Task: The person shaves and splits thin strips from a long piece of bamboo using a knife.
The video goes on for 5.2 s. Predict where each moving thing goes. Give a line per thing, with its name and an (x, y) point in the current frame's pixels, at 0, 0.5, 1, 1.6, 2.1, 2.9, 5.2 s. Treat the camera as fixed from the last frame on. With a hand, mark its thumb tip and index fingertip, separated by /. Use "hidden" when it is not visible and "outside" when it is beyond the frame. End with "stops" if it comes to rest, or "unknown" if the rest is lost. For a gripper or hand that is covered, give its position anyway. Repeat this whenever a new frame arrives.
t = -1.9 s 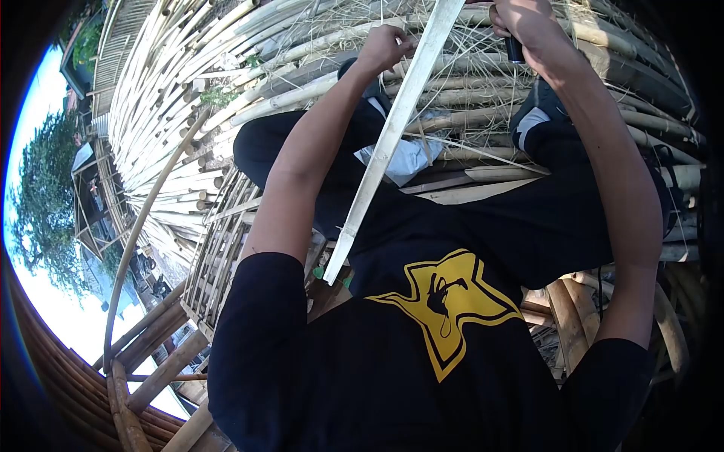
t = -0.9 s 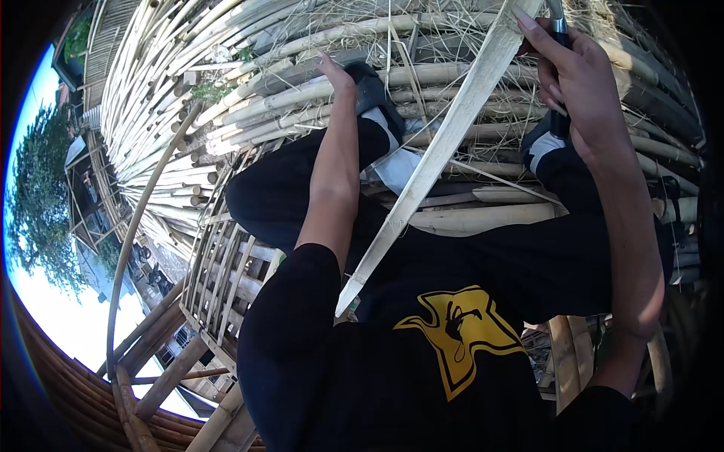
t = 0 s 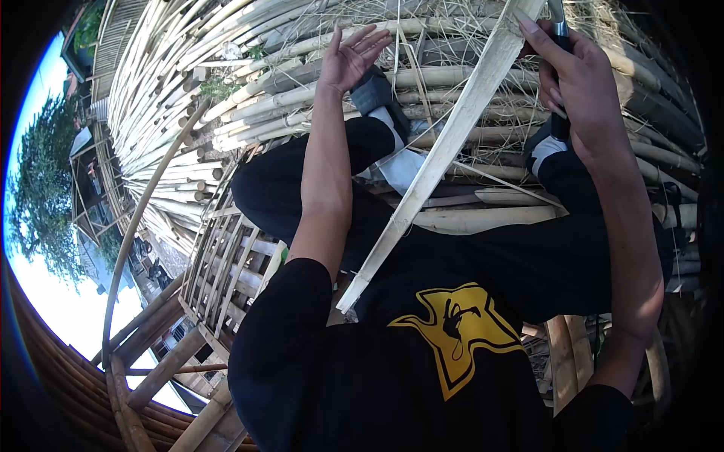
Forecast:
long pale bamboo strip: (464, 118) (454, 139) (449, 150) (449, 149) (448, 147) (390, 233) (363, 211)
black-handled knife: (560, 34) (553, 46) (555, 55) (551, 56) (548, 58) (551, 142) (509, 154)
left hand: (348, 31)/(374, 34) (420, 78)/(444, 92) (308, 71)/(292, 56) (355, 90)/(351, 94) (304, 93)/(284, 93) (344, 156)/(342, 123) (430, 170)/(430, 133)
right hand: (526, 24)/(522, 35) (517, 37)/(515, 47) (515, 41)/(522, 57) (511, 40)/(514, 54) (510, 42)/(513, 63) (530, 40)/(516, 42) (475, 34)/(452, 63)

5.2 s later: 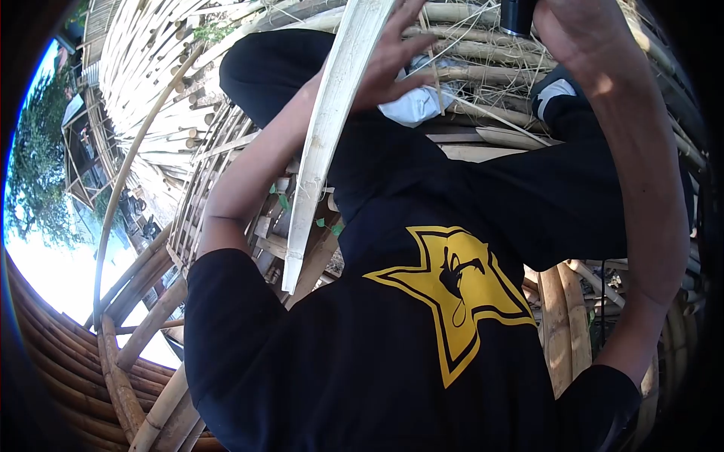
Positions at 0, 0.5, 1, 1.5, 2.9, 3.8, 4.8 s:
long pale bamboo strip: (343, 73) (346, 75) (359, 50) (377, 41) (421, 43) (427, 48) (430, 43)
black-handled knife: (517, 14) (518, 4) outside outside (505, 2) (455, 43) (478, 19)
left hand: (428, 74)/(429, 38) (150, 26)/(130, 25) (160, 18)/(156, 13) outside (432, 31)/(448, 50) (441, 51)/(424, 59) (443, 48)/(430, 58)
right hand: outside outside outside outside outside/(484, 8) (464, 48)/(481, 60) (485, 21)/(507, 34)

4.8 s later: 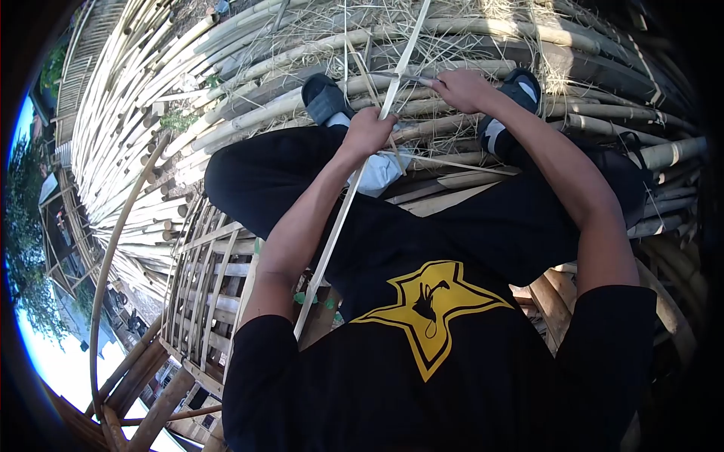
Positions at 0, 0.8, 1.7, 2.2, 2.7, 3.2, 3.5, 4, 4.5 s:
long pale bamboo strip: (385, 113) (376, 110) (385, 112) (395, 117) (390, 115) (383, 122) (390, 129) (395, 134) (386, 136)
black-handled knife: (421, 80) (412, 84) (420, 78) (439, 52) (430, 58) (414, 91) (431, 85) (449, 71) (437, 83)
left hand: (396, 116)/(386, 127) (389, 109)/(375, 120) (402, 114)/(387, 128) (393, 111)/(410, 128) (392, 120)/(397, 137) (390, 121)/(387, 141) (393, 134)/(388, 156) (400, 136)/(395, 158) (394, 133)/(392, 153)
right hand: (427, 82)/(447, 87) (419, 92)/(433, 114) (400, 73)/(408, 95) (414, 56)/(427, 67) (428, 67)/(446, 77) (423, 97)/(435, 100) (440, 89)/(452, 94) (455, 76)/(469, 80) (435, 78)/(454, 98)

